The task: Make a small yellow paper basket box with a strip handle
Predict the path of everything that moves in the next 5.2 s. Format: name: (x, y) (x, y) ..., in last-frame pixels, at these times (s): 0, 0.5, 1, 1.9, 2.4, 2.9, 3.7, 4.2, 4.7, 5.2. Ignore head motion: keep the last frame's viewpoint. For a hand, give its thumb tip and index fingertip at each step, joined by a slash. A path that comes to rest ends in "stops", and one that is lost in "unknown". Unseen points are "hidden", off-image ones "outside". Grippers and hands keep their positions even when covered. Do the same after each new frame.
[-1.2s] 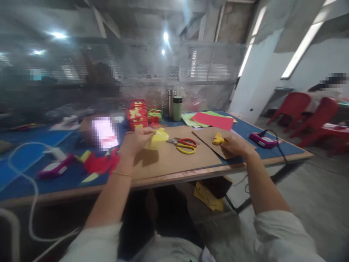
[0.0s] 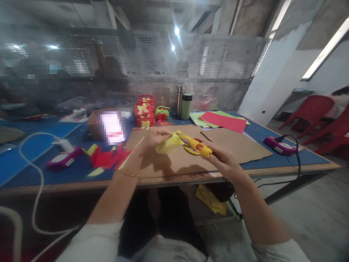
yellow hot glue gun: (196, 145) (196, 145) (195, 145) (195, 145) (194, 145) (224, 137) (235, 147) stops
right hand: (203, 155)/(194, 149) (205, 154)/(195, 148) (204, 155)/(194, 148) (204, 156)/(194, 149) (203, 155)/(194, 149) (226, 144)/(221, 141) (183, 135)/(181, 137) (182, 135)/(183, 139) stops

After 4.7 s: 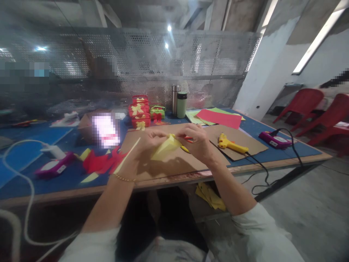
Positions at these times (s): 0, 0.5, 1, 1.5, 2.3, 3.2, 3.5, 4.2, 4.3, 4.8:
left hand: (170, 139)/(172, 139) (171, 141)/(173, 140) (171, 142)/(172, 140) (170, 143)/(172, 143) (172, 144)/(173, 143) (170, 143)/(173, 144) (170, 145)/(174, 148) stops
right hand: (176, 135)/(176, 140) (176, 135)/(177, 140) (176, 137)/(176, 141) (175, 139)/(179, 144) (179, 141)/(179, 146) (180, 142)/(179, 147) (180, 146)/(184, 149) stops

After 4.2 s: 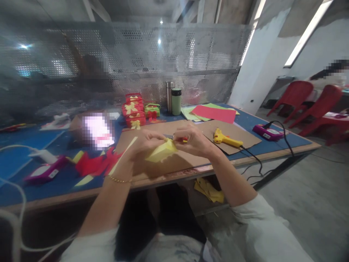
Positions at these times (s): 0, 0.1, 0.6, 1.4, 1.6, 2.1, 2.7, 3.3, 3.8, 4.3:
yellow paper box: (162, 151) (162, 151) (162, 152) (162, 152) (161, 152) (161, 151) (159, 132) (160, 127) (154, 122) (164, 130)
left hand: (166, 143)/(169, 144) (166, 142)/(169, 144) (167, 144)/(170, 145) (166, 144)/(169, 146) (166, 143)/(169, 146) (165, 143)/(168, 145) (155, 127)/(158, 124) (153, 129)/(159, 119) (158, 123)/(159, 124) (164, 134)/(164, 134)
right hand: (177, 143)/(180, 147) (177, 142)/(180, 147) (177, 143)/(178, 146) (176, 143)/(178, 146) (176, 142)/(178, 146) (176, 142)/(178, 147) (165, 114)/(163, 122) (162, 126)/(162, 121) (156, 132)/(157, 121) (161, 124)/(164, 117)

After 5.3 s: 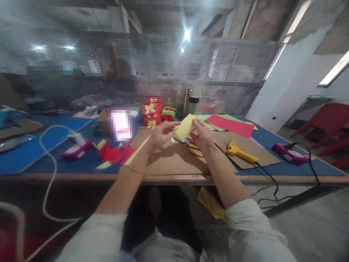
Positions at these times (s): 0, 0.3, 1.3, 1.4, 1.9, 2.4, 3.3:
yellow paper box: (184, 127) (182, 127) (177, 127) (176, 127) (177, 129) (176, 131) (178, 133)
left hand: (175, 135)/(181, 125) (172, 129)/(178, 124) (167, 125)/(170, 125) (168, 123)/(169, 124) (170, 122)/(170, 124) (170, 131)/(170, 129) (173, 130)/(172, 131)
right hand: (191, 119)/(191, 118) (190, 120)/(188, 120) (185, 124)/(185, 120) (184, 125)/(184, 121) (182, 126)/(186, 125) (180, 130)/(183, 126) (182, 131)/(184, 128)

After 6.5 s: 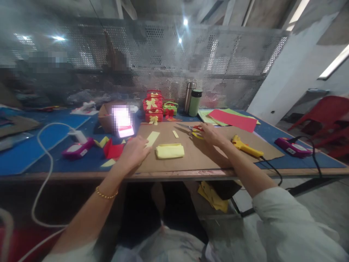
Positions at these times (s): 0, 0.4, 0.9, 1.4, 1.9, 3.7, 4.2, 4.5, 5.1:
red and yellow scissors: (196, 132) (189, 128) (197, 130) stops
short yellow paper offcut: (176, 134) (176, 134) (172, 125) (167, 114) hidden hidden hidden hidden hidden
right hand: (197, 133)/(196, 130) (188, 129)/(187, 130) (177, 132)/(179, 134) (184, 140)/(181, 141) (199, 116)/(200, 121) (271, 199)/(265, 180) (174, 149)/(173, 153) (177, 139)/(174, 142) (177, 145)/(176, 150)

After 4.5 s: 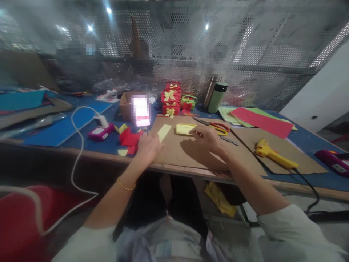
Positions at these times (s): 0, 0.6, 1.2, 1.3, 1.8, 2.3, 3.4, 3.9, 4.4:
long yellow paper strip: (162, 135) (166, 134) (186, 145) (192, 150) (196, 153) (196, 152) (195, 152) (195, 152) (199, 152)
left hand: (160, 144)/(156, 140) (158, 140)/(159, 131) (185, 143)/(194, 138) (183, 143)/(188, 141) (182, 153)/(180, 156) (179, 152)/(178, 156) (177, 150)/(175, 155) stops
right hand: (191, 134)/(188, 137) (191, 140)/(189, 145) (200, 144)/(196, 147) (199, 151)/(198, 154) (202, 156)/(196, 159) (205, 153)/(205, 156) (204, 153)/(207, 155) (204, 152)/(209, 152) (208, 152)/(214, 152)

